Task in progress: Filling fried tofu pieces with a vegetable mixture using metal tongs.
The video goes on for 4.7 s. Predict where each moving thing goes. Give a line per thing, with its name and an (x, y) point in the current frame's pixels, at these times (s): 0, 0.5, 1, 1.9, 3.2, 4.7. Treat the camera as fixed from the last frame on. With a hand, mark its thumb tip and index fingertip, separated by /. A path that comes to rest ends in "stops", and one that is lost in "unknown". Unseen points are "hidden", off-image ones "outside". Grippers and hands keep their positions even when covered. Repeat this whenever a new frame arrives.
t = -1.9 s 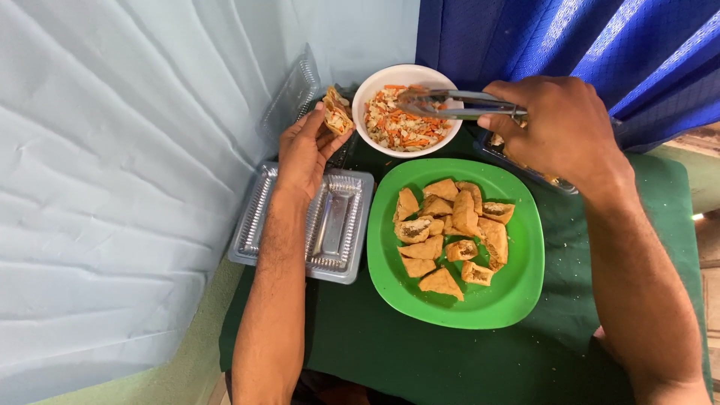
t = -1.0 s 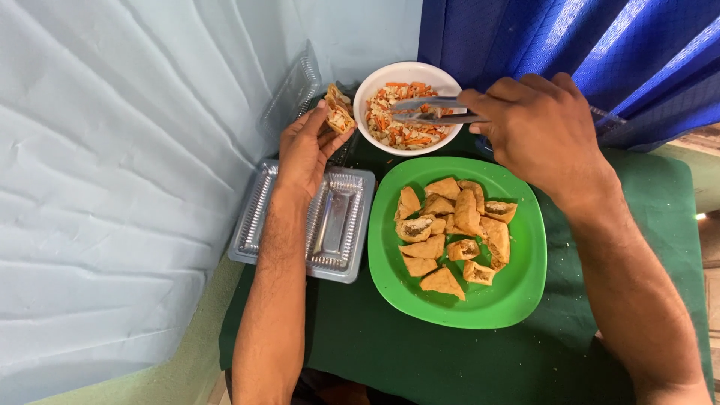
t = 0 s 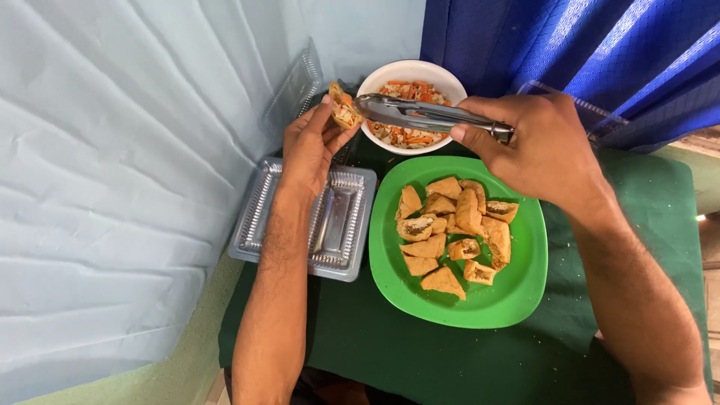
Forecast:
metal tongs: (433, 117) (425, 124) (466, 91) (467, 95) (450, 95) (435, 95)
left hand: (329, 98)/(345, 100) (331, 99)/(342, 105) (342, 107)/(347, 109) (339, 104)/(346, 102) (325, 95)/(344, 93) (341, 111)/(348, 106)
right hand: (459, 128)/(452, 108) (452, 134)/(445, 117) (490, 104)/(500, 112) (490, 112)/(490, 86) (485, 104)/(477, 101) (464, 114)/(468, 83)

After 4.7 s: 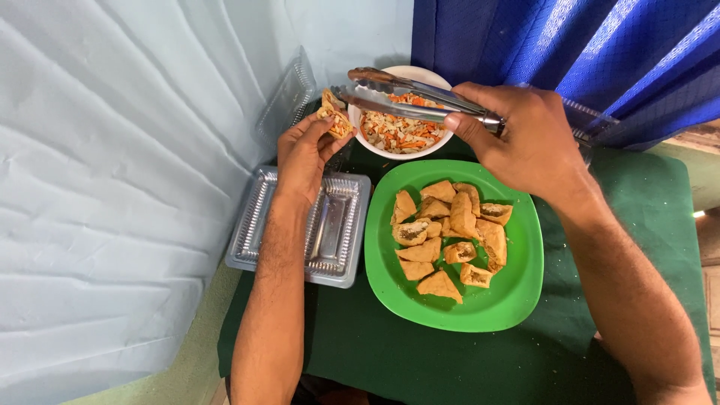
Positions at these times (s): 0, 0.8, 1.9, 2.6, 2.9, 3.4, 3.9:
metal tongs: (423, 100) (383, 115) (400, 106) (395, 117) (400, 118) (445, 80) (434, 91)
left hand: (333, 119)/(340, 113) (293, 95)/(331, 104) (288, 97)/(328, 104) (298, 98)/(336, 106) (296, 97)/(328, 105) (328, 120)/(329, 101) (319, 114)/(328, 100)
right hand: (452, 119)/(455, 88) (421, 148)/(413, 109) (440, 139)/(431, 98) (434, 147)/(423, 107) (436, 148)/(429, 108) (468, 112)/(476, 62) (465, 113)/(466, 70)

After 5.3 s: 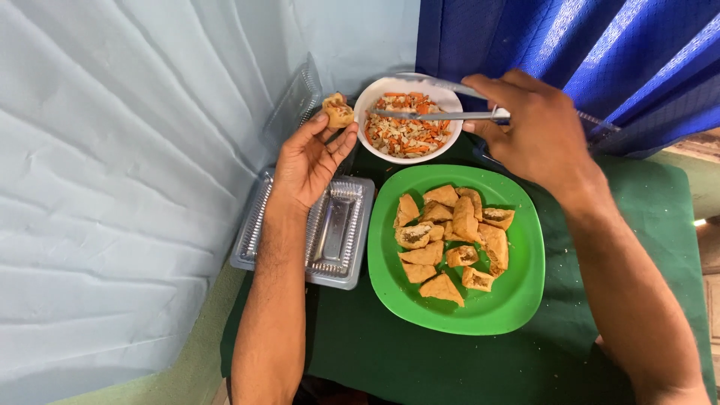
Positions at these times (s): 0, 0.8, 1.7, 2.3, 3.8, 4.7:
metal tongs: (446, 102) (433, 116) stops
stuffed fried tofu piece: (338, 111) (338, 112) (406, 68) (404, 75) (431, 74) (431, 89)
left hand: (325, 118)/(338, 108) (333, 122)/(335, 103) (414, 83)/(389, 58) (411, 92)/(388, 60) (420, 90)/(417, 66) (422, 114)/(407, 99)
right hand: (465, 126)/(468, 79) (455, 135)/(460, 95) (423, 83)/(436, 60) (421, 83)/(432, 65) (436, 101)/(457, 83) (455, 89)/(447, 70)

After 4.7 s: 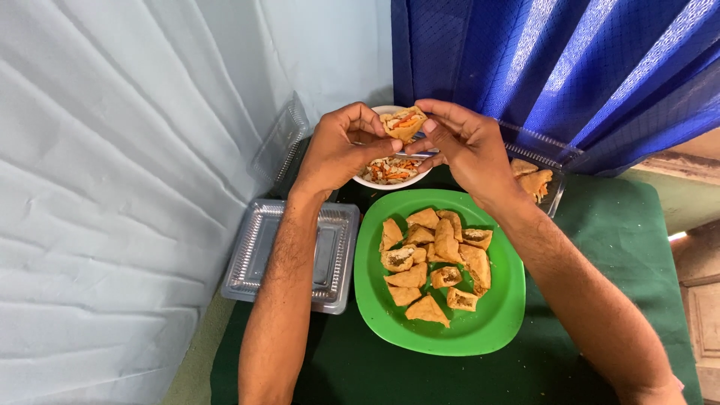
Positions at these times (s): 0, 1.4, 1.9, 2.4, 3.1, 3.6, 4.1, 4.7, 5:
stuffed fried tofu piece: (404, 124) (399, 113) (399, 123) (398, 117) (387, 115) (384, 116) (389, 127) stops
left hand: (397, 146)/(383, 133) (382, 122)/(387, 112) (379, 133)/(389, 116) (389, 140)/(395, 110) (392, 139)/(386, 103) (389, 137)/(384, 102) (382, 147)/(377, 111) (386, 148)/(381, 108) (378, 144)/(379, 109)
right hand: (425, 123)/(418, 106) (418, 134)/(412, 120) (405, 141)/(408, 128) (409, 137)/(410, 123) (403, 143)/(398, 120) (400, 145)/(394, 123) (411, 135)/(412, 115) stops

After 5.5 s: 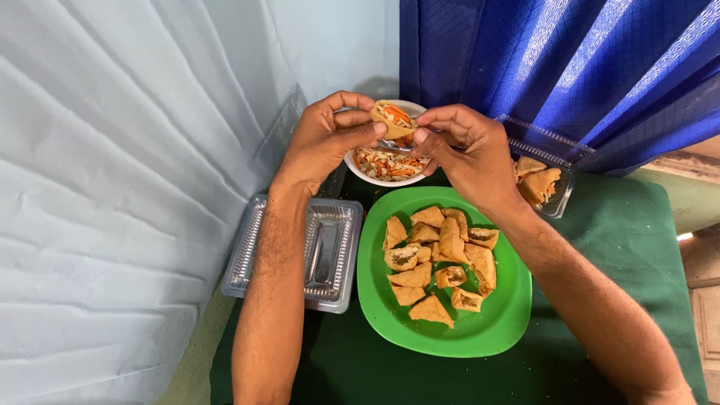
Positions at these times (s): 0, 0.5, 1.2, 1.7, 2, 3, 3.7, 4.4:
metal tongs: (405, 147) (417, 140) (419, 130) (421, 137) (420, 134) (418, 141) (415, 135) (411, 119)
stuffed fried tofu piece: (394, 119) (348, 92) (316, 86) (312, 92) (312, 92) (313, 95) (317, 99) (344, 109)
left hand: (386, 129)/(376, 105) (334, 93)/(337, 91) (301, 89)/(305, 96) (301, 97)/(300, 97) (301, 97)/(300, 97) (303, 100)/(302, 94) (307, 105)/(307, 95) (337, 116)/(341, 102)
right hand: (416, 133)/(418, 122) (427, 138)/(424, 116) (442, 144)/(444, 119) (441, 147)/(445, 130) (440, 144)/(444, 130) (439, 153)/(441, 131) (438, 146)/(446, 136) (440, 133)/(442, 115)

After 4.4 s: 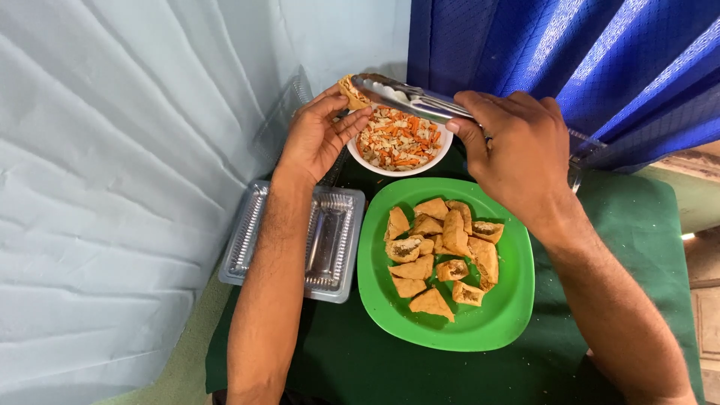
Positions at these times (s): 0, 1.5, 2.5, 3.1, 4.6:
metal tongs: (425, 104) (421, 87) (418, 118) (422, 116) hidden
stuffed fried tofu piece: (352, 92) (348, 86) (354, 75) (385, 72) (421, 104)
left hand: (345, 99)/(349, 85) (340, 90)/(342, 86) (345, 85)/(345, 68) (382, 92)/(374, 59) (435, 136)/(402, 121)
right hand: (454, 121)/(457, 101) (438, 127)/(453, 72) (439, 137)/(440, 120) (424, 124)/(428, 89) (436, 104)/(426, 102)

